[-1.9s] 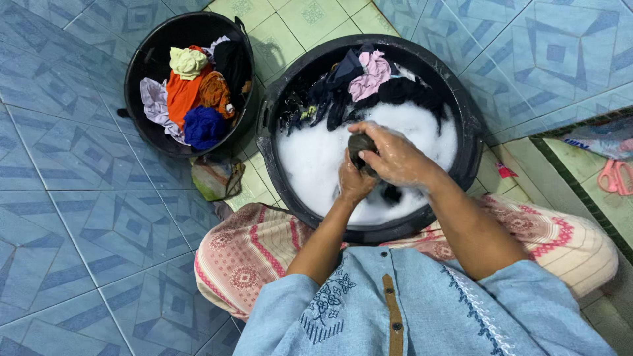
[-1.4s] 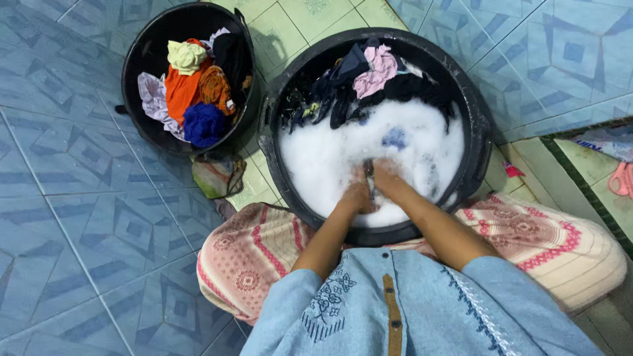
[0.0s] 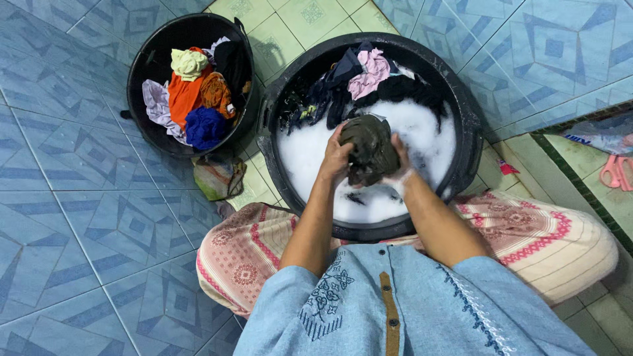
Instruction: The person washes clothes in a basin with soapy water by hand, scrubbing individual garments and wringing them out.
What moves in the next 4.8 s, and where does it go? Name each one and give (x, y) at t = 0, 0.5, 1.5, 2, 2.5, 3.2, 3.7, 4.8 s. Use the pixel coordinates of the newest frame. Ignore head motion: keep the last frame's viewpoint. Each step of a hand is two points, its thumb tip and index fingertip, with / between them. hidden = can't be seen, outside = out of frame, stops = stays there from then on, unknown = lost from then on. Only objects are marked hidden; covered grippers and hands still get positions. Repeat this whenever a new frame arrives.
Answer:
olive green garment: (369, 148) (361, 165) (343, 156) (228, 83) (207, 66) stops
denim-blue garment: (389, 139) (389, 139) (389, 139) (389, 139) (389, 139) (358, 154) (362, 148) (374, 151)
left hand: (354, 145)/(357, 122) (369, 148)/(371, 141) (349, 147)/(340, 145) (247, 142)/(230, 131) (350, 173)/(336, 158) (354, 158)/(350, 150) (327, 144)/(319, 143) (354, 149)/(345, 157)
right hand: (398, 134)/(361, 135) (364, 174)/(353, 174) (351, 163)/(347, 149) (292, 100)/(280, 94) (358, 175)/(359, 158) (362, 166)/(358, 154) (388, 130)/(390, 121) (378, 134)/(375, 133)

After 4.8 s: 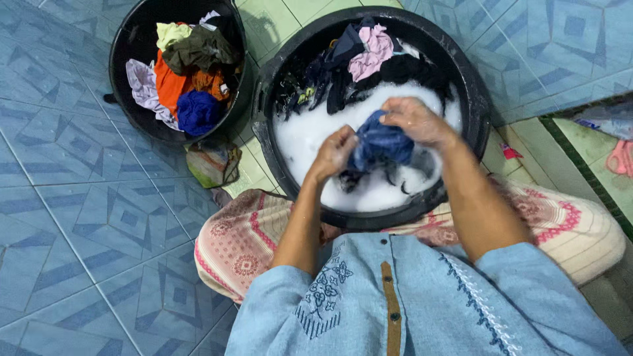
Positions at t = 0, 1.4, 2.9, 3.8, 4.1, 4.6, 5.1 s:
denim-blue garment: (381, 142) (377, 119) (358, 134) (376, 142) (364, 150) (355, 125) (345, 131)
left hand: (358, 138)/(348, 146) (337, 135)/(327, 130) (333, 141)/(327, 133) (351, 176)/(348, 163) (341, 159)/(335, 153) (344, 135)/(337, 120) (360, 158)/(350, 138)
right hand: (384, 122)/(380, 121) (417, 84)/(419, 84) (375, 124)/(375, 118) (379, 164)/(378, 154) (375, 140)/(376, 131) (356, 117)/(354, 102) (369, 152)/(374, 147)

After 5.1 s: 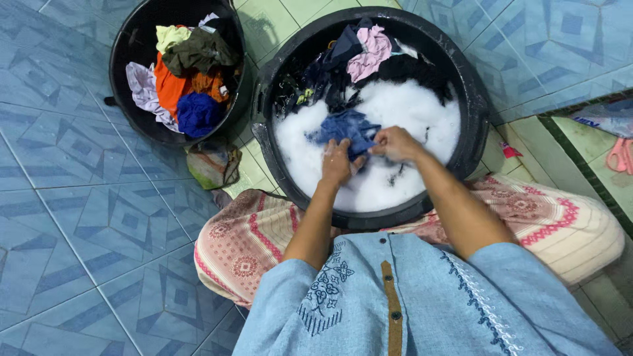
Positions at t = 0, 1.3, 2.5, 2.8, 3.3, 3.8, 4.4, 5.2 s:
denim-blue garment: (346, 132) (359, 133) (365, 141) (361, 143) (354, 141) (368, 132) (359, 143) (367, 136)
left hand: (361, 158)/(351, 138) (349, 151)/(335, 145) (331, 145)/(325, 138) (335, 147)/(326, 139) (332, 139)/(331, 136) (298, 122)/(300, 116) (361, 163)/(360, 160) (364, 124)/(371, 125)
right hand: (370, 151)/(375, 147) (380, 142)/(392, 138) (395, 148)/(401, 117) (379, 147)/(391, 127) (365, 149)/(372, 124) (439, 114)/(420, 99) (374, 175)/(373, 159) (359, 152)/(364, 116)

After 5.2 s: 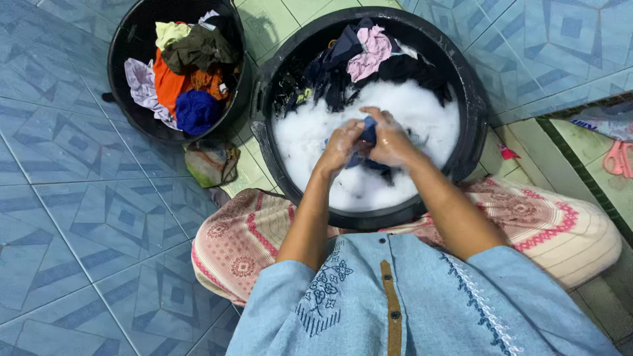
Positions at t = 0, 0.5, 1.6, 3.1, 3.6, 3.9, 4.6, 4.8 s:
denim-blue garment: (366, 136) (364, 146) (355, 137) (356, 135) (354, 129) (357, 145) (366, 163) (366, 151)
left hand: (363, 124)/(370, 125) (363, 179)/(353, 164) (351, 159)/(335, 135) (366, 133)/(366, 126) (349, 138)/(345, 131) (339, 116)/(348, 114) (354, 126)/(364, 129) (367, 134)/(366, 128)
right hand: (358, 152)/(362, 116) (375, 168)/(373, 162) (384, 151)/(368, 137) (385, 121)/(358, 129) (348, 118)/(356, 107) (343, 146)/(351, 110) (347, 96)/(356, 108) (358, 79)/(347, 97)

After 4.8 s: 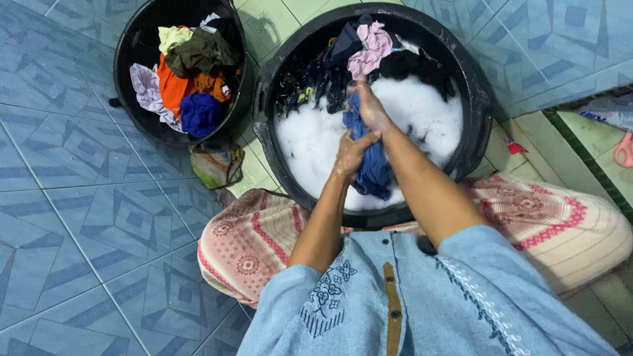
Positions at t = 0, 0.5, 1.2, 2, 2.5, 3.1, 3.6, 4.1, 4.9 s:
denim-blue garment: (368, 150) (344, 135) (327, 144) (359, 149) (359, 137) (360, 114) (368, 147) (358, 146) (346, 98)
left hand: (368, 133)/(368, 128) (332, 135)/(318, 136) (361, 191)/(356, 177) (361, 169)/(349, 139) (369, 190)/(354, 181) (378, 130)/(349, 104) (354, 135)/(354, 127) (353, 152)/(351, 141) (367, 120)/(358, 109)
right hand: (358, 78)/(348, 97) (385, 151)/(381, 136) (377, 180)/(374, 169) (369, 152)/(365, 137) (375, 174)/(374, 164) (372, 124)/(363, 96) (370, 162)/(360, 154) (374, 153)/(365, 133) (376, 110)/(357, 108)

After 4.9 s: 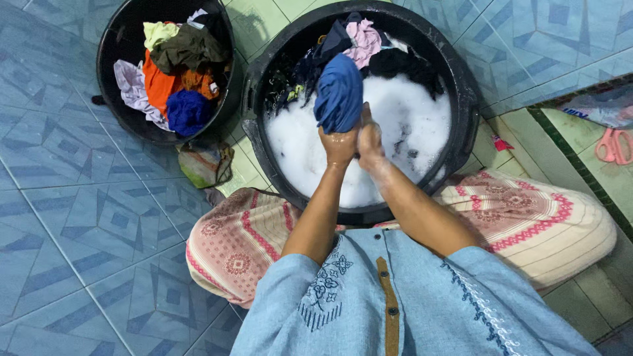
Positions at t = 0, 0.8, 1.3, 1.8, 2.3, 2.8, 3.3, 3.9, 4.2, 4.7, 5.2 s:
denim-blue garment: (339, 95) (350, 119) (363, 124) (402, 133) (393, 129) (348, 131) (322, 159) (353, 119) (351, 131) (315, 160) (351, 116)
left hand: (360, 117)/(351, 105) (361, 141)/(339, 123) (334, 152)/(323, 129) (355, 179)/(352, 168) (358, 166)/(353, 164) (350, 144)/(339, 116) (346, 192)/(345, 190) (356, 135)/(344, 112) (341, 146)/(334, 124) (349, 186)/(347, 185) (376, 151)/(345, 107)
right hand: (369, 107)/(349, 105) (365, 122)/(355, 117) (379, 139)/(373, 103) (364, 161)/(358, 144) (367, 172)/(362, 157) (366, 137)/(358, 115) (364, 168)/(358, 158) (353, 137)/(366, 86) (373, 137)/(364, 122) (361, 163)/(362, 158) (357, 125)/(345, 109)

